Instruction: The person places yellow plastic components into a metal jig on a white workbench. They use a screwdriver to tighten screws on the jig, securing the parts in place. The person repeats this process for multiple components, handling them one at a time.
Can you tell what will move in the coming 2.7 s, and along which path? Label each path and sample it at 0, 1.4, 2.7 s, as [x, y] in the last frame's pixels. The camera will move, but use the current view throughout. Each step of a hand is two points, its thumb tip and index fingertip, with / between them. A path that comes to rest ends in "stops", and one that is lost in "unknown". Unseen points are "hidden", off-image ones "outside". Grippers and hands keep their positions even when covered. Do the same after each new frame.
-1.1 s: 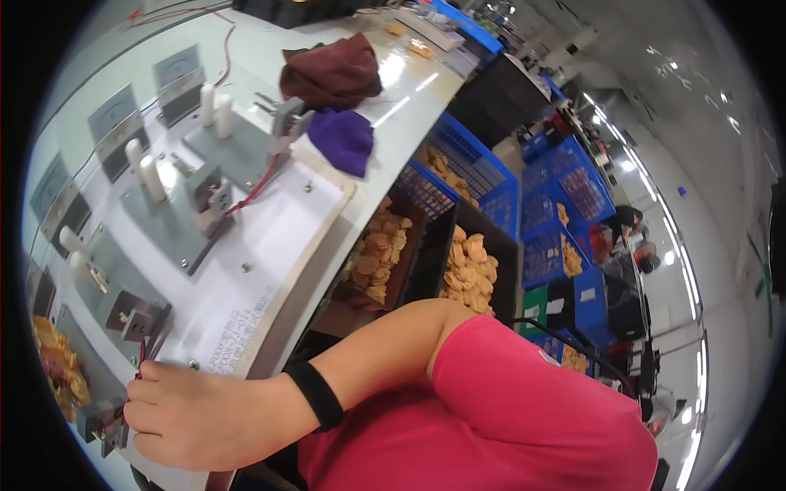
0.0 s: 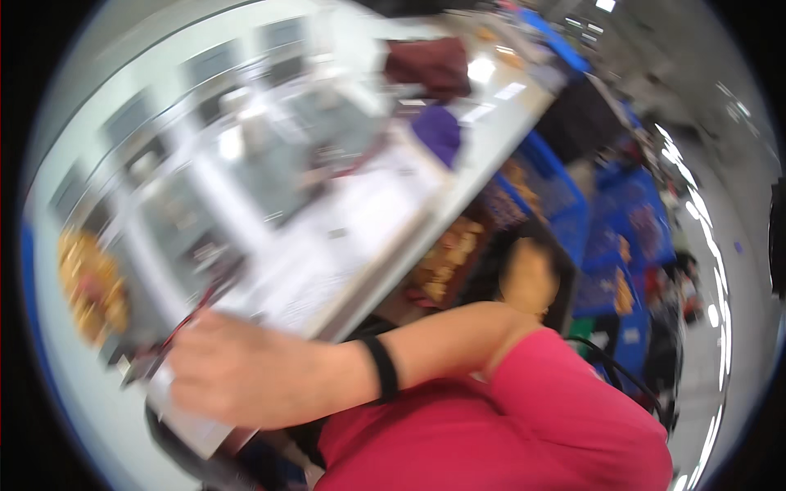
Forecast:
right hand: [212, 402]/[210, 392] [218, 379]/[209, 375] [216, 389]/[194, 375]

